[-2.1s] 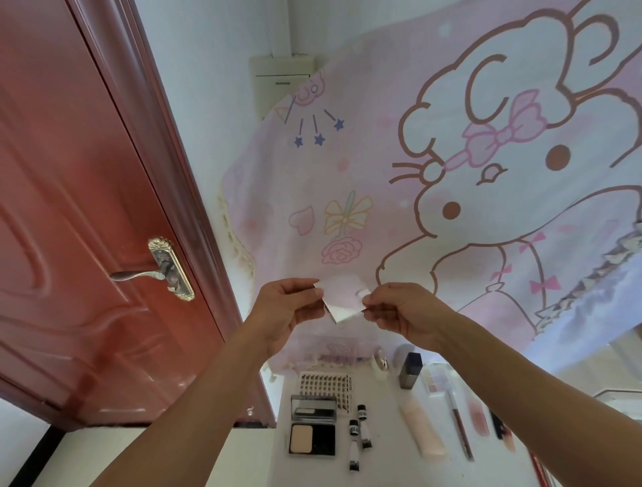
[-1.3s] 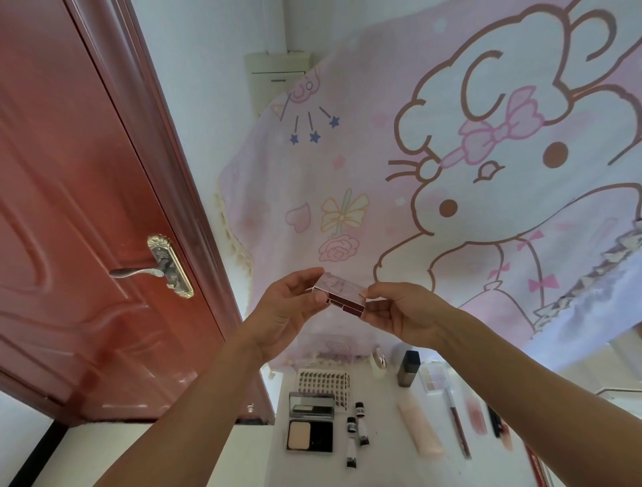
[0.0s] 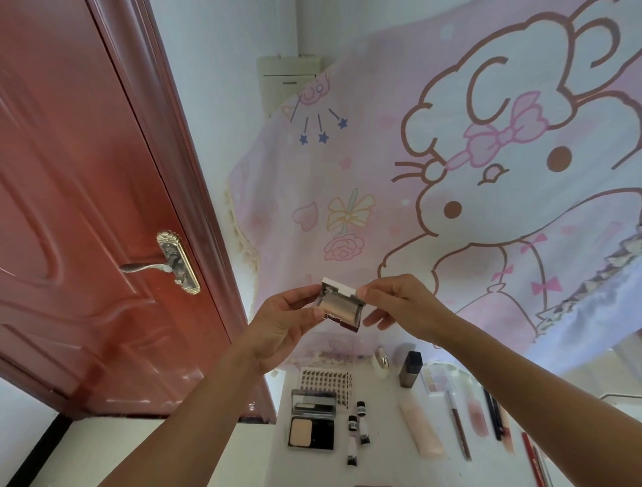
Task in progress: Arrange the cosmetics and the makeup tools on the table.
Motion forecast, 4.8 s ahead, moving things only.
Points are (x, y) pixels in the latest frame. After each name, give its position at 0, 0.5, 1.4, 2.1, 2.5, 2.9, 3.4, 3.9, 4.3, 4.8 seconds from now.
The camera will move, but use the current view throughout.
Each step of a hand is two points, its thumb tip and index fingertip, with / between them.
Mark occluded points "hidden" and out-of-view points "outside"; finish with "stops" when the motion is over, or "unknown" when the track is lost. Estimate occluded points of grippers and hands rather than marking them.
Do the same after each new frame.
small silver mirrored powder compact: (341, 306) (326, 323) (306, 457) (295, 481) (303, 476) stops
four-pan palette with clear pink lid: outside outside outside outside outside outside outside (405, 380) (445, 313) (449, 289)
left hand: (322, 316)/(326, 292) (310, 337)/(313, 309) outside/(286, 476) outside outside/(281, 477) outside/(323, 481) outside (378, 373)/(377, 368) (411, 302)/(412, 300) (408, 283)/(401, 276)
right hand: (361, 290)/(352, 298) (348, 311)/(340, 308) (319, 420)/(318, 431) (309, 444)/(306, 452) (323, 436)/(323, 443) outside/(376, 457) outside/(379, 485) (405, 411)/(395, 356) (445, 319)/(435, 304) (438, 295)/(421, 280)

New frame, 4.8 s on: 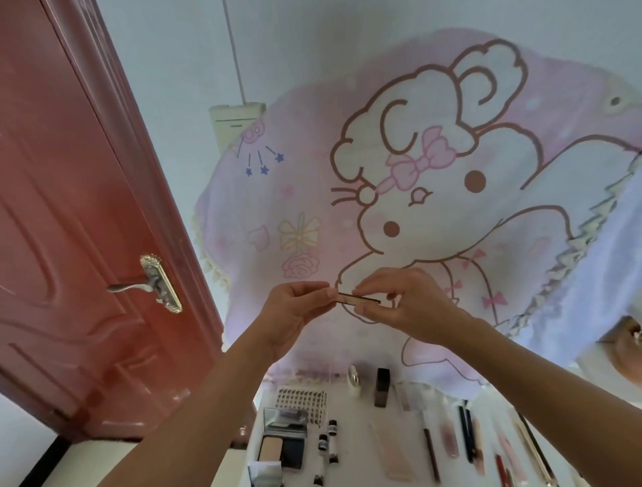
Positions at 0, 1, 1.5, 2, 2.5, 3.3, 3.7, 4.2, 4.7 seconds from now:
four-pan palette with clear pink lid: (356, 299) (326, 315) (328, 320) (327, 403) outside outside stops
rounded pink blush compact: outside outside outside outside outside outside outside outside (369, 437)
left hand: (332, 295)/(334, 290) (312, 321)/(318, 301) (308, 336)/(309, 303) (307, 430)/(308, 408) outside outside outside outside (352, 431)/(352, 431)
right hand: (355, 305)/(349, 293) (340, 301)/(337, 305) (358, 284)/(353, 294) (352, 353)/(348, 363) (326, 454)/(324, 468) (317, 461)/(317, 461) (355, 486)/(355, 458) outside (368, 471)/(371, 416)

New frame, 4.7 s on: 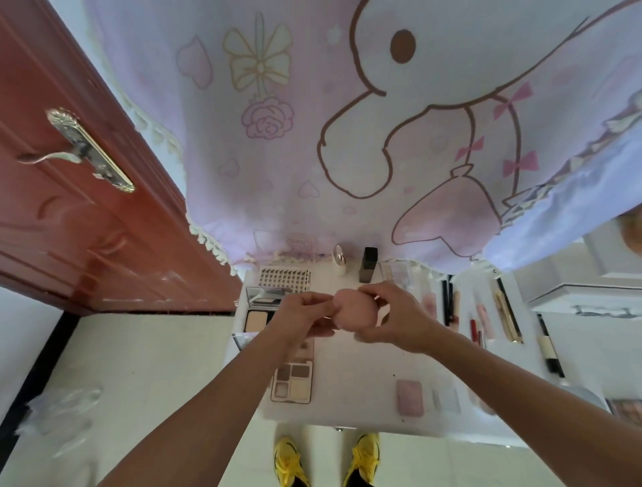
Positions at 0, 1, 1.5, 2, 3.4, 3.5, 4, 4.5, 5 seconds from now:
rounded pink blush compact: (354, 309) (355, 265) (356, 262) (350, 263) (338, 260) (339, 256) (339, 264) (335, 269) (338, 252)
left hand: (337, 305)/(337, 304) (333, 261)/(338, 250) (359, 286)/(339, 242) (324, 258)/(329, 251) (324, 244)/(325, 249) (323, 254)/(324, 245) (326, 257)/(324, 251) (316, 257)/(321, 256) (326, 259)/(327, 238)
right hand: (352, 339)/(357, 291) (368, 256)/(367, 256) (366, 250)/(359, 262) (362, 252)/(354, 263) (351, 266)/(346, 267) (357, 256)/(349, 265) (353, 258)/(353, 258) (353, 281)/(345, 244) (354, 260)/(347, 238)

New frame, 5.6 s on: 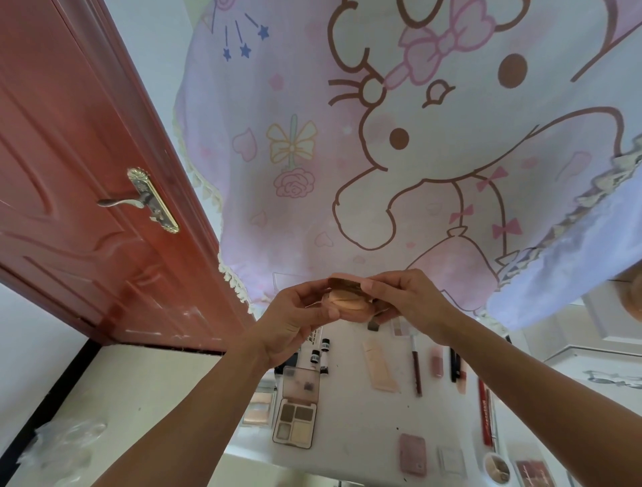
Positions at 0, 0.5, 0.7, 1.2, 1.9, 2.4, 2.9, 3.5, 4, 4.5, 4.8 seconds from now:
rounded pink blush compact: (348, 300) (351, 366) (349, 398) (335, 417) (332, 391) stops
white oval cosmetic bottle: (349, 308) (349, 308) (349, 308) (349, 308) (349, 308) (349, 308) (344, 301) (338, 292) (358, 269) (358, 258) (356, 260)
shiny silver bottle cap: hidden (349, 299) (349, 299) (349, 299) (349, 299) (349, 299) (353, 293) (358, 286) (383, 263) (384, 249) (382, 251)
left hand: (336, 315)/(341, 286) (336, 396)/(336, 363) (336, 434)/(336, 411) (331, 452)/(327, 445) (317, 397)/(322, 390) (315, 353)/(321, 349) (295, 327)/(300, 322) (336, 310)/(332, 272) (348, 264)/(356, 265) (350, 250)/(361, 257) (346, 249)/(359, 262)
right hand: (364, 284)/(354, 286) (377, 330)/(372, 338) (371, 365)/(366, 374) (349, 388)/(346, 392) (381, 367)/(384, 363) (362, 324)/(365, 327) (349, 306)/(351, 298) (347, 282)/(351, 276) (371, 260)/(373, 255) (376, 250)/(375, 235) (374, 256)/(370, 240)

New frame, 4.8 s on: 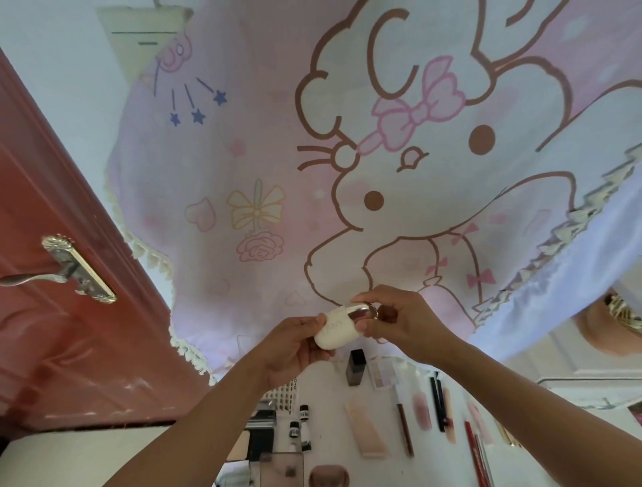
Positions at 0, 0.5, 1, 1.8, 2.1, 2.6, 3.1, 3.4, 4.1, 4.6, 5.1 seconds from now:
white oval cosmetic bottle: (337, 327) (332, 333) (331, 337) (329, 343) (324, 344) (324, 345) (312, 343) (294, 362) (309, 364) stops
shiny silver bottle cap: (364, 315) (362, 327) (363, 336) (362, 343) (357, 342) (359, 342) (372, 338) (368, 376) (353, 418) (345, 411) (308, 380)
left hand: (326, 317)/(340, 328) (321, 324)/(330, 327) (320, 329)/(329, 328) (319, 337)/(325, 332) (314, 339)/(321, 333) (313, 341)/(319, 335) (308, 352)/(307, 340) (302, 377)/(297, 357) (317, 370)/(304, 372) (319, 378)/(299, 361) (274, 378)/(269, 372)
right hand: (358, 324)/(351, 305) (363, 331)/(358, 317) (362, 340)/(358, 322) (357, 326)/(356, 336) (354, 325)/(353, 330) (356, 341)/(353, 330) (374, 334)/(363, 320) (364, 373)/(361, 361) (349, 426)/(355, 417) (344, 424)/(348, 416) (309, 380)/(317, 386)

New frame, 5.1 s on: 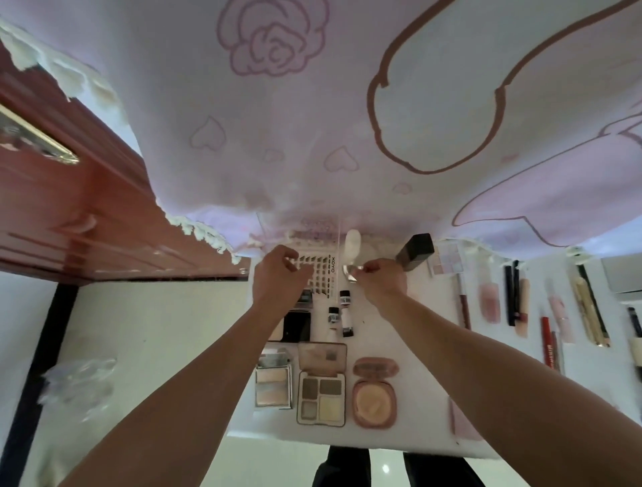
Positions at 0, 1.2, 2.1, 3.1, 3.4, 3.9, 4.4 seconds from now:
foundation bottle with black cap: (414, 252) (421, 260) (439, 235) (432, 247) (434, 248) (440, 258) (436, 257)
left hand: (306, 265)/(298, 257) (346, 284)/(343, 273) (392, 204)/(396, 240) (365, 201)/(380, 245) (365, 204)/(380, 247) (366, 199)/(380, 249) (361, 203)/(377, 255)
right hand: (349, 265)/(358, 273) (419, 259)/(426, 264) (468, 215)/(452, 231) (457, 246)/(448, 247) (461, 246)/(454, 250) (467, 236)/(466, 270) (454, 257)/(455, 260)

